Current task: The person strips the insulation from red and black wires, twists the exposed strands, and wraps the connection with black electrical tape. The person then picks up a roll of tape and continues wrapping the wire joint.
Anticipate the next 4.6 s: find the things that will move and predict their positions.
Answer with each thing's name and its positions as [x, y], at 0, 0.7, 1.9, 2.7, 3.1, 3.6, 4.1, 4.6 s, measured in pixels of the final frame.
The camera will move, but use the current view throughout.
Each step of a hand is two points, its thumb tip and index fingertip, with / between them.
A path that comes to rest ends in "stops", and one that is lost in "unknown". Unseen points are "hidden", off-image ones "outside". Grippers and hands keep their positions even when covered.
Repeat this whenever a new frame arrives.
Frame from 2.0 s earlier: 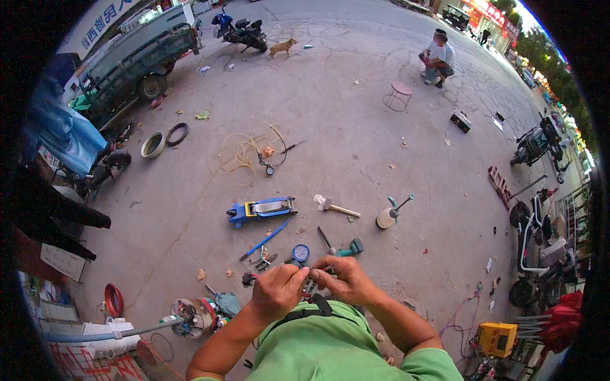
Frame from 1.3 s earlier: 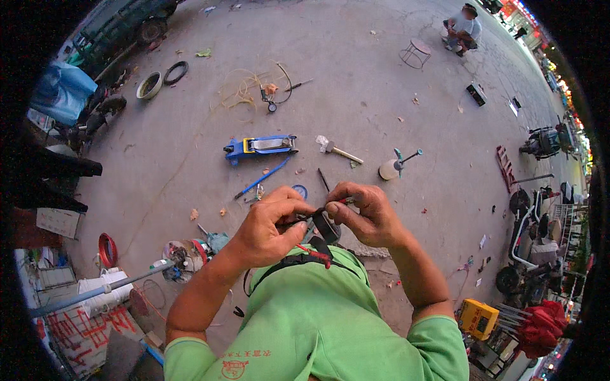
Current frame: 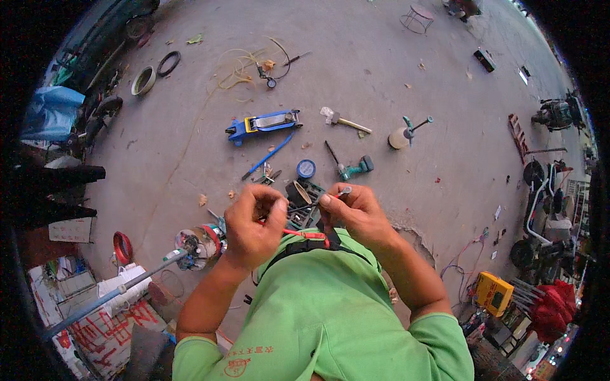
black electrical tape roll: [327, 222] [322, 203] [316, 201] [324, 226] [330, 225] [323, 215] [310, 185] [307, 183]
red and black wire lead with terminals: [297, 229] [310, 202] [311, 220] [311, 211] [319, 205] [308, 222] [311, 208] [306, 208]
left hand: [286, 202]/[278, 192] [303, 204]/[303, 198] [307, 219]/[301, 219] [306, 217]/[308, 204] [302, 221]/[313, 205] [312, 225]/[314, 216] [312, 208]/[307, 203] [303, 199]/[298, 195]
right hand: [323, 198]/[322, 208] [321, 221]/[324, 202] [335, 216]/[330, 183] [326, 217]/[319, 206] [326, 223]/[322, 208] [331, 208]/[327, 214] [323, 201]/[323, 202] [316, 202]/[321, 198]

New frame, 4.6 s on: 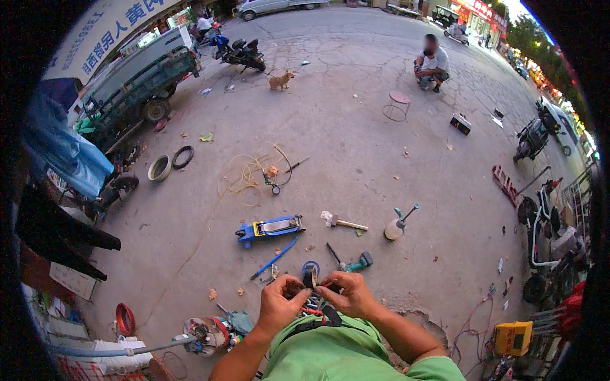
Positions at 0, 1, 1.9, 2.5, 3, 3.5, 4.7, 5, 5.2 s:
black electrical tape roll: [311, 277] [308, 272] [331, 276] [326, 277] [323, 280] [325, 293] [330, 275] [328, 277] [333, 269]
red and black wire lead with terminals: [311, 296] [308, 288] [316, 284] [314, 281] [313, 277] [316, 282] [306, 271] [311, 275] [312, 274]
left hand: [308, 290]/[304, 287] [302, 294]/[303, 286] [313, 290]/[311, 283] [310, 286]/[309, 280] [308, 282]/[307, 276] [312, 284]/[314, 282] [307, 271]/[306, 267] [317, 280]/[318, 272] [314, 281]/[314, 273]
right hand: [319, 291]/[322, 288] [317, 280]/[317, 287] [320, 287]/[322, 284] [323, 291]/[322, 276] [323, 294]/[325, 284] [327, 292]/[323, 279] [328, 271]/[322, 264] [325, 271]/[321, 270] [330, 263]/[324, 261]

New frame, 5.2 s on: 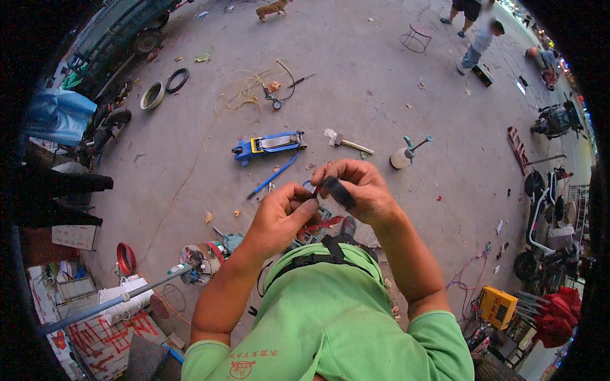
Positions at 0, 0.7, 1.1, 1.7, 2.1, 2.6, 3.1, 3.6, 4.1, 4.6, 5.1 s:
black electrical tape roll: [339, 193] [354, 201] [329, 236] [325, 226] [326, 244] [328, 249] [320, 223] [329, 224] [322, 225] [326, 223] [331, 227]
red and black wire lead with terminals: [313, 198] [285, 206] [275, 207] [268, 188] [297, 220] [303, 223] [290, 206] [291, 202] [310, 219] [314, 225] [318, 223]
left hand: [315, 207]/[314, 197] [294, 213]/[294, 204] [282, 212]/[281, 202] [272, 203]/[274, 199] [304, 233]/[309, 215] [310, 231]/[311, 227] [301, 210]/[300, 213] [288, 206]/[301, 205] [301, 223]/[297, 205] [306, 226]/[310, 213] [311, 225]/[317, 214]
right hand: [337, 186]/[329, 182] [351, 192]/[343, 186] [326, 232]/[319, 219] [324, 222]/[322, 204] [324, 236]/[331, 223] [324, 244]/[322, 220] [318, 243]/[325, 232] [335, 239]/[335, 234] [327, 240]/[325, 233] [334, 248]/[329, 233] [337, 250]/[335, 235]

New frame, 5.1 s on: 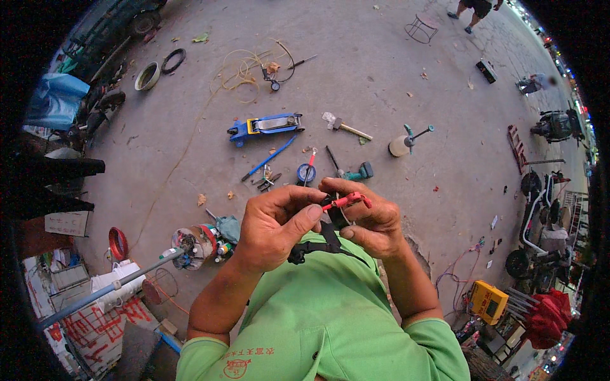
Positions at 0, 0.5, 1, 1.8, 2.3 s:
black electrical tape roll: [336, 212] [333, 215] [333, 215] [321, 186] [321, 188]
red and black wire lead with terminals: [324, 208] [326, 198] [325, 198] [312, 204] [321, 193]
left hand: [316, 211]/[323, 198] [317, 204]/[319, 190] [313, 210]/[323, 196] [314, 207]/[308, 197] [310, 198]/[314, 186]
right hand: [342, 238]/[341, 222] [337, 242]/[337, 225] [344, 227]/[334, 223] [334, 209]/[337, 202] [330, 212]/[328, 190]

